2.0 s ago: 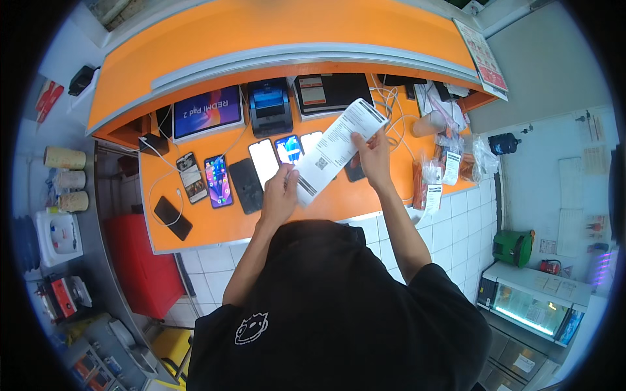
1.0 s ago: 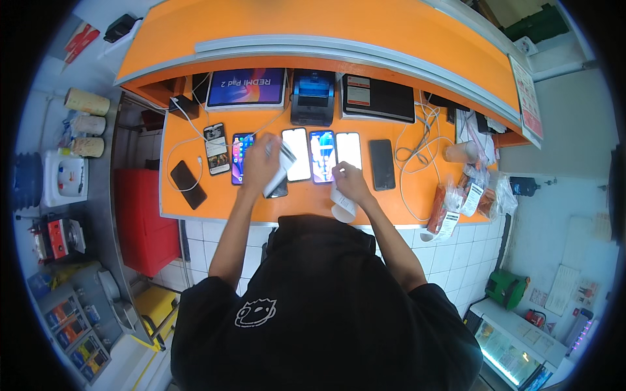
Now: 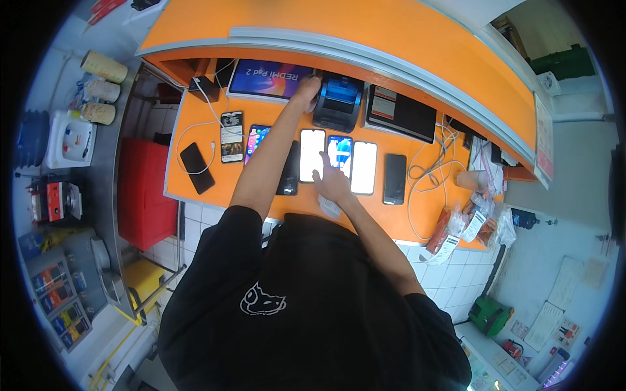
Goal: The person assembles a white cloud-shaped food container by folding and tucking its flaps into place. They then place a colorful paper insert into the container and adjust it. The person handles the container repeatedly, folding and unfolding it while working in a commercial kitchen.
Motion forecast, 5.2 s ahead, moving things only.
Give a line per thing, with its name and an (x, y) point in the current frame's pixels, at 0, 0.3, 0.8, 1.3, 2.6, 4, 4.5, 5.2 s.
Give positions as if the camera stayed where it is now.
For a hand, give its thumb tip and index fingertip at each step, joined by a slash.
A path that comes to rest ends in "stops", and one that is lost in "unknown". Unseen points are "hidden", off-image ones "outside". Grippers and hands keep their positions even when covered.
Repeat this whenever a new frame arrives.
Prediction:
long printed order receipt: (330, 206) (328, 204) (325, 204) (333, 216) (454, 322) (451, 388) outside outside
left hand: (321, 75)/(321, 77) (318, 76)/(318, 81) (281, 113)/(278, 107) (297, 174)/(298, 170) (465, 321)/(465, 317) outside outside outside
right hand: (315, 172)/(324, 151) (313, 169)/(323, 149) (312, 170)/(320, 149) (330, 185)/(328, 172) (446, 351)/(447, 351) outside outside outside

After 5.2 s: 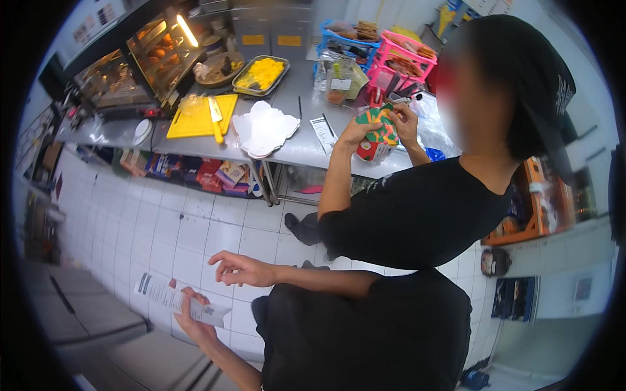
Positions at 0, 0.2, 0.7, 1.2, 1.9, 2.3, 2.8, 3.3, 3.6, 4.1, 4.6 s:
long printed order receipt: (181, 302) (166, 259) (129, 170) (110, 108) (112, 57) (108, 53) (109, 45) (102, 50) stops
pink and blue paper meal box: hidden hidden hidden hidden hidden hidden hidden hidden (228, 172) (228, 172) (214, 176)
left hand: (187, 295)/(178, 283) (172, 261)/(169, 252) (125, 199)/(131, 192) (104, 130)/(111, 124) (103, 93)/(108, 80) (96, 49)/(98, 39) (108, 43)/(111, 31) (92, 52)/(96, 41) (148, 193)/(152, 194) (231, 175)/(227, 165) (224, 187)/(223, 186)
right hand: (225, 279)/(211, 266) (171, 250)/(168, 244) (127, 145)/(128, 140) (108, 82)/(112, 71) (112, 40)/(114, 34) (110, 40)/(113, 34) (99, 61)/(99, 53) (148, 210)/(155, 213) (174, 254)/(179, 257) (165, 252)/(178, 265) (166, 258)/(180, 269)

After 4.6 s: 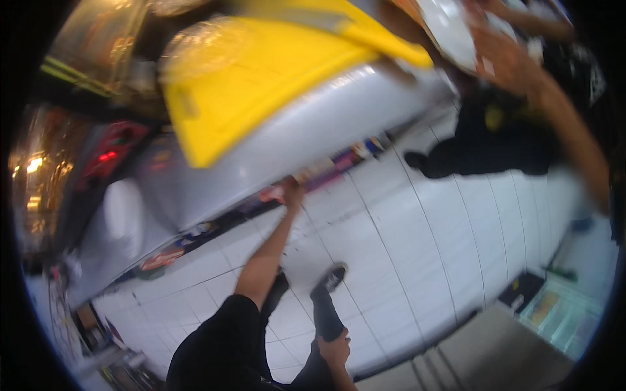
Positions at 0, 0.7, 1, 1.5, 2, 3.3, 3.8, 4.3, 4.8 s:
pink and blue paper meal box: (311, 177) outside outside hidden hidden hidden hidden hidden hidden
left hand: (304, 183)/(298, 182) (237, 344)/(252, 342) (199, 359)/(212, 362) (140, 338)/(151, 329) (90, 304)/(99, 285) unknown
right hand: (321, 338)/(348, 330) (251, 383)/(235, 375) outside (152, 353)/(150, 334) (95, 303)/(99, 296) unknown

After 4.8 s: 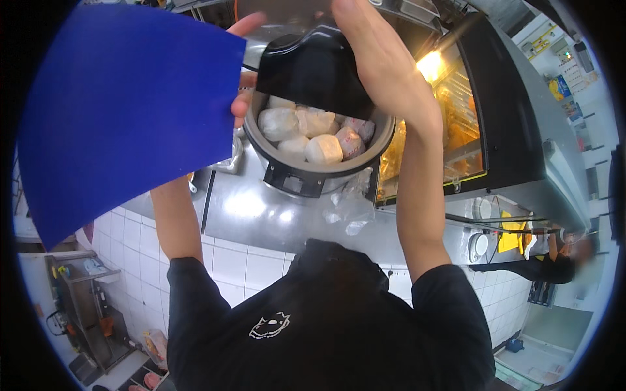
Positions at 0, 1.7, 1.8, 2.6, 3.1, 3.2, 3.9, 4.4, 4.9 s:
pink and blue paper meal box: (127, 117) (306, 243) (319, 248) (421, 249) (413, 225) (414, 227) (450, 233) stops
steel rice cooker lid: (303, 29) (396, 162) stops
paper-wrapped rice ball: (324, 150) (370, 287) (374, 291) (403, 247) (414, 228) (416, 230) (454, 240) stops
left hand: (199, 53)/(248, 29) (289, 255)/(283, 231) (305, 262)/(299, 238) (423, 247)/(417, 239) (417, 225)/(404, 214) (418, 226)/(407, 215) (510, 262)/(511, 259) (497, 277)/(499, 276) (481, 294)/(482, 292)
right hand: (350, 12)/outside (377, 297)/(375, 275) (382, 302)/(379, 280) (435, 269)/(439, 260) (505, 228)/(501, 225) (502, 218)/(498, 215) (521, 254)/(516, 241) (504, 258)/(496, 247) (490, 268)/(485, 248)

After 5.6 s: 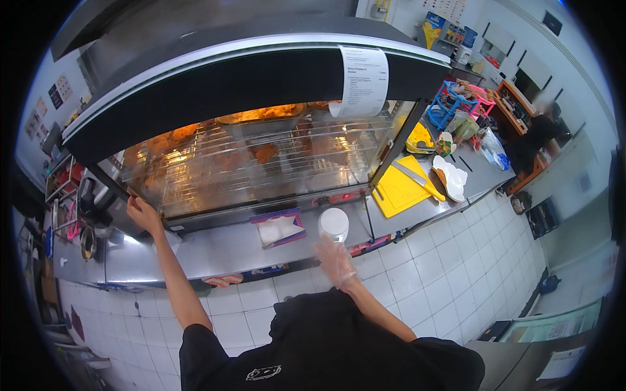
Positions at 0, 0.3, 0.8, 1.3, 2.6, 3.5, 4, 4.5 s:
sliding glass warmer door: (186, 171) (201, 171) (312, 147) (312, 136) (314, 147) (244, 164) (182, 170) (182, 170)
fried chicken piece: hidden hidden hidden hidden (206, 156) (300, 232) (291, 218) (287, 226)
left hand: (137, 198)/(131, 197) (163, 185)/(162, 189) (257, 166)/(256, 165) (264, 164)/(267, 165) (260, 169)/(258, 167) (199, 173)/(196, 181) (276, 244)/(271, 233) (275, 254)/(273, 236)
right hand: (329, 255)/(317, 239) (296, 255)/(290, 243) (200, 193)/(197, 169) (233, 187)/(231, 163) (236, 183)/(231, 161) (308, 230)/(303, 225) (291, 219)/(291, 216) (286, 246)/(291, 228)

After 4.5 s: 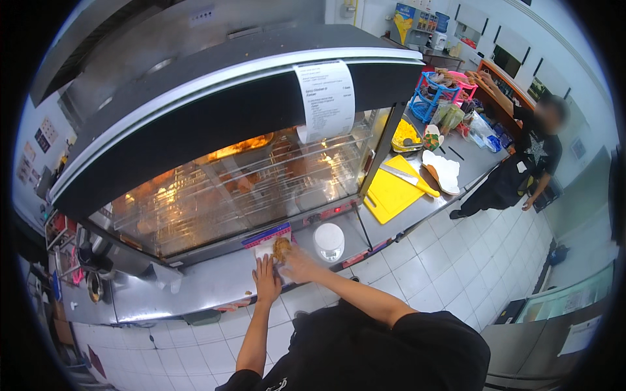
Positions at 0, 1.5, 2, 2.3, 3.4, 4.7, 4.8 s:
pink and blue paper meal box: (270, 250) (252, 297) (315, 290) (382, 275) (485, 189) (464, 163) (465, 164)
paper-wrapped rice ball: (263, 253) (248, 303) (304, 298) (378, 281) (480, 189) (460, 167) (460, 167)
fried chicken piece: (282, 248) (266, 293) (327, 292) (402, 278) (489, 195) (470, 164) (470, 165)
small sauce sachet: hidden hidden hidden (460, 140) (460, 140) (471, 125) hidden
left hand: (274, 277)/(270, 259) (247, 303)/(233, 303) (303, 294)/(284, 287) (370, 275)/(354, 264) (480, 187)/(469, 182) (452, 171)/(438, 169) (454, 173)/(444, 173)
right hand: (284, 268)/(286, 249) (269, 283)/(276, 276) (334, 284)/(337, 274) (408, 281)/(407, 264) (496, 208)/(493, 203) (472, 149)/(472, 149) (481, 157)/(482, 159)

